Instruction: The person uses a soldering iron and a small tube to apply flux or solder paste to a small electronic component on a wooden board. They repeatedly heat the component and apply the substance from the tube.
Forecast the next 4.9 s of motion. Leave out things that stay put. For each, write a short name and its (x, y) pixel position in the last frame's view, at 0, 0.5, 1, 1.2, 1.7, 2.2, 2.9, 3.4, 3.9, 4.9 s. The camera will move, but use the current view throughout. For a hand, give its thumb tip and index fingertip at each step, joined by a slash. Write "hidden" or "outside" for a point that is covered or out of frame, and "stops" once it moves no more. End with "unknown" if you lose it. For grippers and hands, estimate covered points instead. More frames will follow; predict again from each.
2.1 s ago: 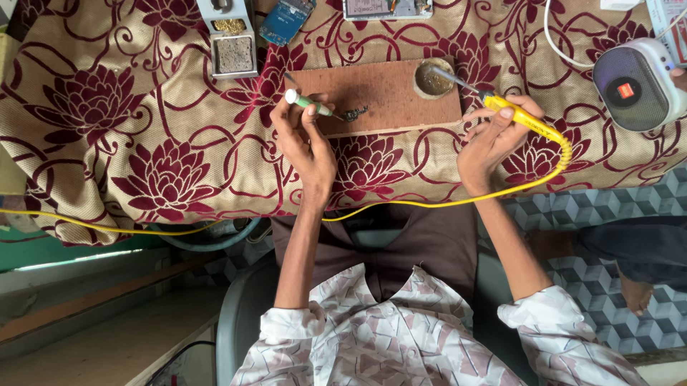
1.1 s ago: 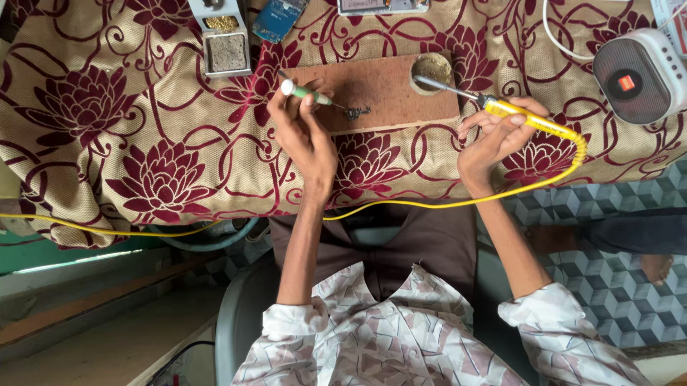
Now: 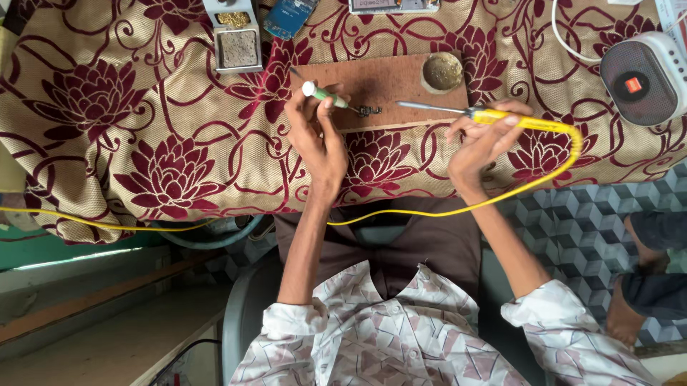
yellow soldering iron: (492, 117) (469, 121) (482, 118) (480, 119) (474, 119) (477, 121) (481, 117) (475, 118) (475, 120) (470, 111)
small green tool with white cap: (326, 96) (336, 99) (347, 103) (340, 97) (332, 99) (326, 101) (328, 104) stops
left hand: (323, 100)/(314, 89) (334, 102)/(321, 91) (347, 107)/(341, 89) (340, 100)/(332, 86) (333, 105)/(323, 84) (329, 109)/(311, 85) (327, 108)/(313, 87) (334, 109)/(314, 86) stops
right hand: (518, 121)/(502, 103) (481, 124)/(475, 109) (504, 113)/(490, 107) (505, 117)/(492, 105) (495, 114)/(485, 107) (502, 118)/(493, 109) (496, 115)/(485, 108) (492, 115)/(483, 107) (490, 116)/(484, 109) (479, 100)/(479, 101)

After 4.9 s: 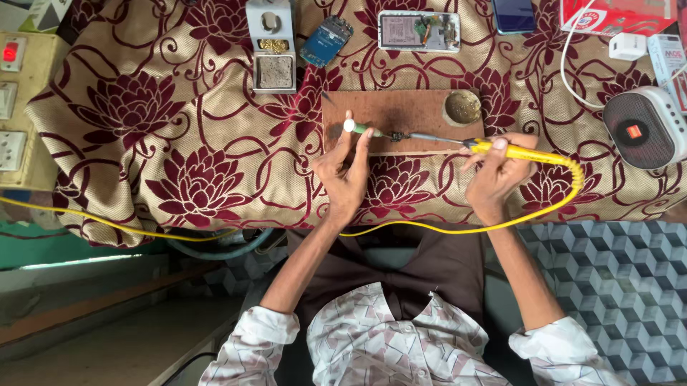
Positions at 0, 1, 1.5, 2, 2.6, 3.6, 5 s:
yellow soldering iron: (489, 148) (474, 112) (463, 99) (479, 123) (494, 154) (489, 159) (486, 157)
left hand: (365, 137)/(348, 111) (370, 135)/(368, 115) (368, 138)/(372, 129) (366, 140)/(371, 126) stops
right hand: (499, 139)/(497, 140) (467, 103)/(471, 107) (454, 88)/(465, 101) (488, 107)/(477, 112) (521, 149)/(501, 148) (508, 149)/(496, 155) (508, 148)/(496, 153)

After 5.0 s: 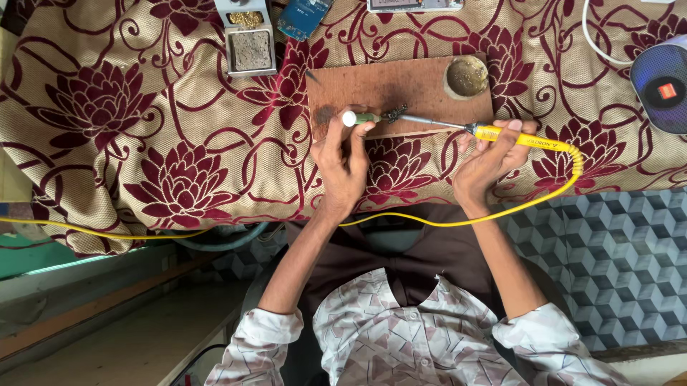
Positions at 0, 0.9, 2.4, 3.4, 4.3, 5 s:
yellow soldering iron: (493, 134) (489, 134) (480, 134) (557, 111) (545, 121) (535, 125)
small green tool with white cap: (363, 118) (358, 116) (364, 121) (352, 123) (355, 119) (348, 117)
right hand: (518, 123)/(504, 129) (519, 126)/(502, 130) (502, 124)/(488, 130) (581, 120)/(573, 105) (545, 129)/(548, 117) (549, 133)/(546, 118)

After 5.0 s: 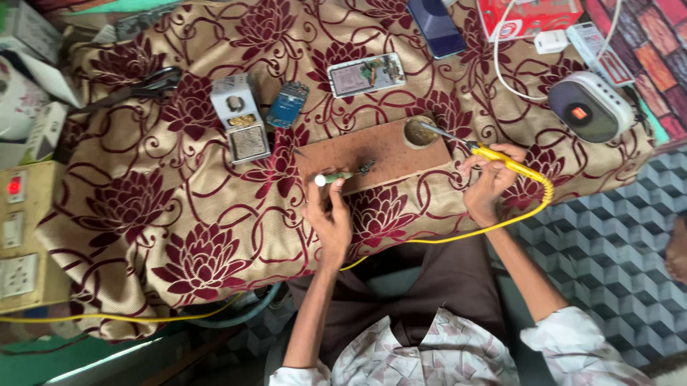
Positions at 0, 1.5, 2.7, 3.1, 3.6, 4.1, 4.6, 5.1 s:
yellow soldering iron: (487, 154) (501, 148) (452, 170) stops
small dark electronic component: (366, 166) (366, 166) (375, 173) stops
right hand: (499, 159)/(495, 147) (524, 152)/(506, 140) (463, 164)/(450, 162) (463, 166)/(451, 165) (471, 164)/(458, 165) stops

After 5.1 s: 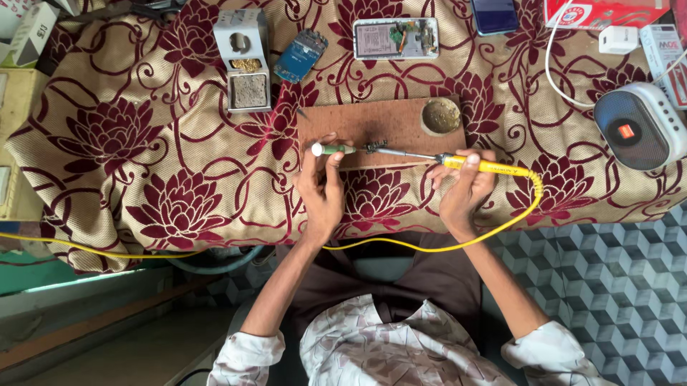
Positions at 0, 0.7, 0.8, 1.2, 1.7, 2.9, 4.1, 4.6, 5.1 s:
yellow soldering iron: (457, 162) (473, 157) (467, 158) (467, 158) (468, 157) (463, 155) (467, 155) (465, 156) (462, 162)
right hand: (474, 156)/(460, 156) (491, 153)/(475, 149) (485, 154)/(470, 150) (483, 153)/(468, 151) (484, 152)/(471, 148) (476, 152)/(464, 145) (482, 149)/(468, 147) (478, 149)/(468, 150) (473, 154)/(466, 153)

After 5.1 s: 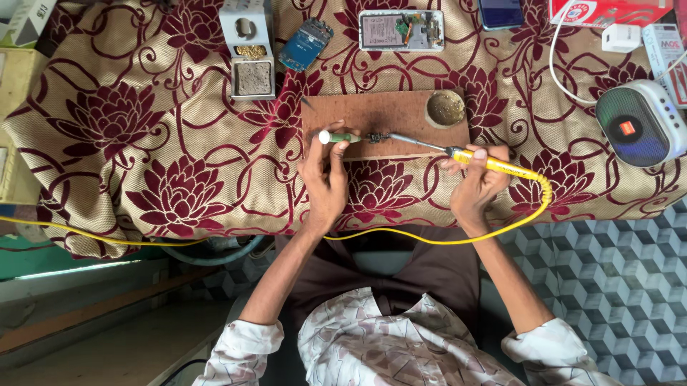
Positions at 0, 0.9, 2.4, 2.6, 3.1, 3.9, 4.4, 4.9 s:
yellow soldering iron: (468, 157) (440, 112) (492, 140) (483, 142) (475, 147) stops
right hand: (479, 149)/(471, 149) (427, 106)/(437, 122) (515, 132)/(497, 135) (502, 135)/(486, 136) (492, 140)/(481, 142) stops

